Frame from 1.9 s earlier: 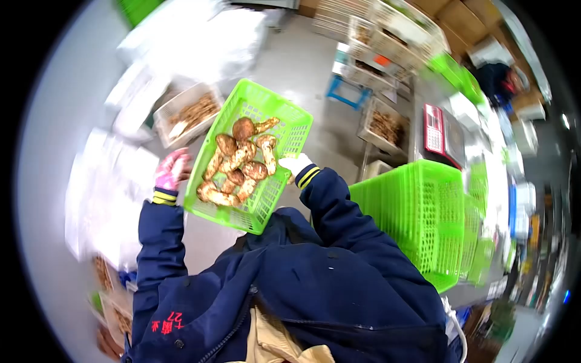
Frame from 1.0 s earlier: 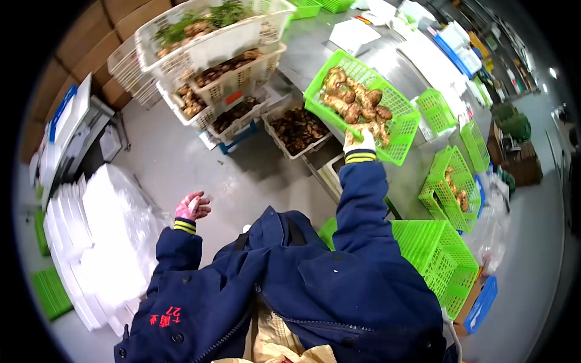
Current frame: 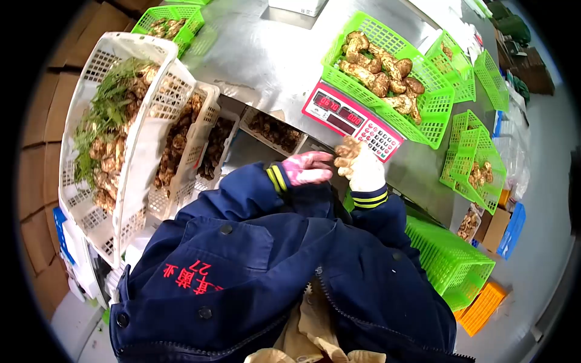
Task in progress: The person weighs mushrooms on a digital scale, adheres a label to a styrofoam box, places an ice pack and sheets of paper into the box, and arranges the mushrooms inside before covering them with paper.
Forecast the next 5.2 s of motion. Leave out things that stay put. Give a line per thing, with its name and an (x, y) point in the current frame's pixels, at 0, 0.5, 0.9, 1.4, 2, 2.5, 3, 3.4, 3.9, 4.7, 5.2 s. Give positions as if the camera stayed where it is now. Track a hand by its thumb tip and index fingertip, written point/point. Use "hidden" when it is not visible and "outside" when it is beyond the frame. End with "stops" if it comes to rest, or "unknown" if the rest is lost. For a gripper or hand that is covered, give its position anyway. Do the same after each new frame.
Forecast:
round-capped matsutake mushroom: (385, 62) (385, 62) (385, 62) (386, 63) (440, 86) (439, 95) (357, 83) (294, 104) (271, 100) (400, 58) (478, 122)
thick-stemmed matsutake mushroom: (399, 104) (399, 104) (399, 104) (399, 104) (399, 104) (399, 104) (399, 104) (387, 109) (419, 98) (419, 111) (459, 141)
left hand: (326, 172)/(330, 158) (360, 178)/(363, 180) (325, 148)/(329, 148) (309, 144)/(315, 144) (300, 137)/(307, 139) (306, 135)/(311, 137) (336, 119)/(345, 112) (300, 108)/(310, 108) (278, 105)/(287, 103) (392, 76)/(393, 66) (454, 122)/(457, 110)
right hand: (362, 144)/(346, 140) (374, 132)/(368, 103) (422, 109)/(435, 86) (382, 71)/(386, 46) (438, 91)/(447, 71) (436, 101)/(444, 82) (366, 103)/(383, 88) (396, 109)/(393, 95) (422, 108)/(423, 92) (425, 109)/(422, 95) (470, 145)/(466, 125)

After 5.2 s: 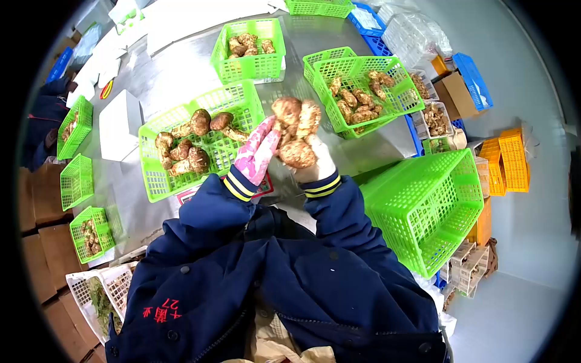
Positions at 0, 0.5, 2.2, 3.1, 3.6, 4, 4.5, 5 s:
round-capped matsutake mushroom: (286, 115) (363, 98) hidden hidden hidden hidden hidden hidden
thick-stemmed matsutake mushroom: (300, 143) (370, 97) hidden hidden hidden hidden hidden hidden
small white styrofoam box: (121, 127) (121, 127) (121, 127) (121, 127) (138, 149) (115, 187) (144, 296) (230, 358)
small printed label: hidden hidden hidden (141, 178) (151, 168) (117, 209) (167, 343) (227, 345)
left hand: (273, 141)/(271, 121) (242, 214)/(252, 203) (184, 238)/(193, 232) (168, 234)/(171, 233) (160, 225)/(143, 234) (141, 240)/(116, 246) (173, 323)/(137, 325) outside/(232, 360)
right hand: (309, 137)/(293, 120) (369, 86)/(377, 89) (199, 258)/(185, 251) (120, 118)/(120, 108) (148, 146)/(146, 139) (101, 158)/(103, 152) (131, 282)/(119, 280) (197, 337)/(182, 334)

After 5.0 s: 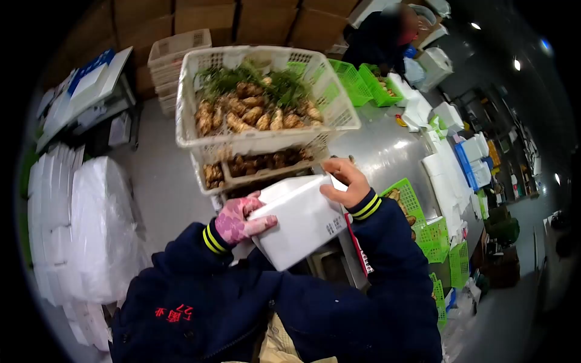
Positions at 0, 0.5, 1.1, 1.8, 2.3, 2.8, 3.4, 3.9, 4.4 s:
small white styrofoam box: (298, 220) (230, 253) (231, 267) (232, 255) (257, 238) (429, 167) (359, 131) (363, 159) hidden
small printed label: (335, 224) (266, 237) (278, 254) (278, 249) (350, 236) (448, 249) (432, 240) (358, 215) (189, 242)
left hand: (272, 225)/(272, 216) (211, 271)/(209, 267) (226, 293)/(218, 285) (220, 279)/(213, 270) (232, 247)/(231, 247) (366, 204)/(366, 187) (348, 148)/(345, 139) (301, 244)/(303, 234) (197, 268)/(196, 263)
right hand: (327, 187)/(326, 169) (282, 231)/(279, 227) (283, 242)/(282, 239) (286, 240)/(285, 234) (365, 233)/(365, 230) (449, 254)/(443, 258) (432, 245)/(431, 244) (362, 218)/(365, 217) (196, 234)/(200, 230)

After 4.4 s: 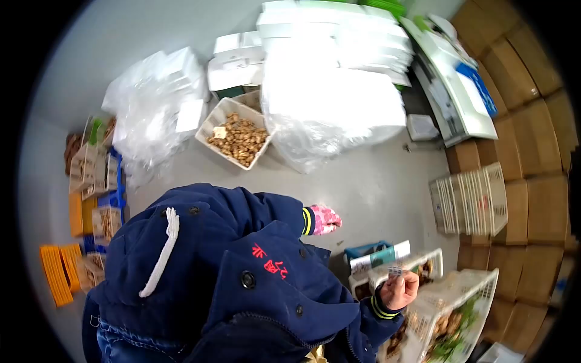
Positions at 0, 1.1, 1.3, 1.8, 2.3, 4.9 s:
small printed label: (396, 272) (196, 156) (211, 143) (250, 121) (238, 125) (153, 107)
large clear plastic bag: (153, 111) (153, 111) (153, 111) (153, 111) (153, 111) (132, 82)
left hand: (335, 230)/(339, 229) (201, 196)/(199, 187) (192, 189)/(191, 182) (226, 167)/(227, 158) (220, 180)/(217, 172) (134, 85)/(137, 86)
right hand: (400, 279)/(400, 279) (206, 150)/(208, 146) (218, 142)/(218, 140) (254, 122)/(257, 121) (244, 121)/(246, 119) (155, 106)/(156, 102)

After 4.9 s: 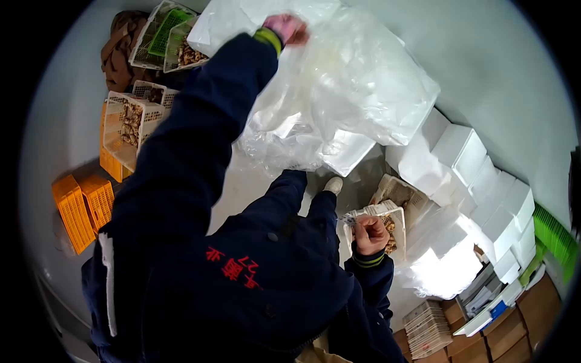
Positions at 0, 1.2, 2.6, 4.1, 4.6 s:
small printed label: (348, 219) (334, 207) (342, 223) (345, 234) (353, 267)
larger white styrofoam box: hidden hidden hidden (193, 48) (172, 110)
large clear plastic bag: (331, 86) (330, 87) (326, 99) (287, 81) (293, 34)
left hand: (301, 22)/(305, 28) (332, 126)/(336, 123) (317, 100)/(308, 94) (200, 51)/(198, 44) (131, 104)/(133, 103)
right hand: (354, 225)/(360, 223) (351, 212)/(355, 214) (352, 224)/(354, 225) (354, 239)/(358, 245) (360, 271)/(361, 275)

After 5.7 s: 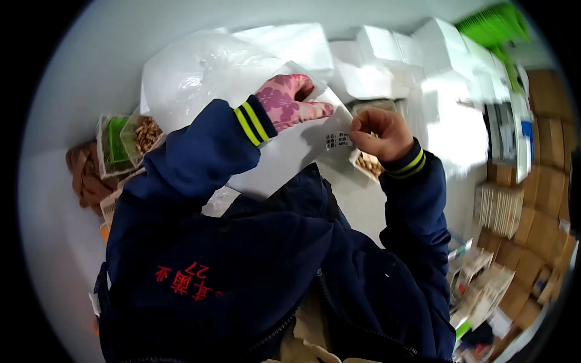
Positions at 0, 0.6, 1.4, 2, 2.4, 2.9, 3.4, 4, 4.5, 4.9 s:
green plastic basket of mushrooms: hidden (462, 315) (462, 315) (462, 315) (462, 315) (462, 315) (462, 315) (446, 301) (443, 329) outside
small printed label: (338, 141) (377, 265) (410, 281) (428, 282) (434, 272) (426, 264) (426, 261) (434, 251) (432, 268) (442, 293)
larger white styrofoam box: (289, 141) (346, 261) (394, 268) (424, 269) (435, 260) (438, 256) (442, 254) (445, 241) (444, 259) (457, 291)
left hand: (326, 111)/(314, 102) (384, 256)/(376, 244) (422, 277)/(420, 261) (443, 280)/(441, 271) (444, 271)/(445, 264) (436, 262)/(434, 261) (441, 249)/(441, 247) (442, 238)/(441, 233) (439, 255)/(439, 251) (451, 279)/(454, 278)
right hand: (352, 137)/(352, 133) (384, 267)/(384, 265) (407, 283)/(423, 281) (425, 281)/(438, 288) (434, 273)/(444, 283) (433, 266)/(447, 264) (439, 287)/(439, 281) (435, 294)/(436, 283) (415, 329)/(419, 322) (343, 354)/(345, 348)

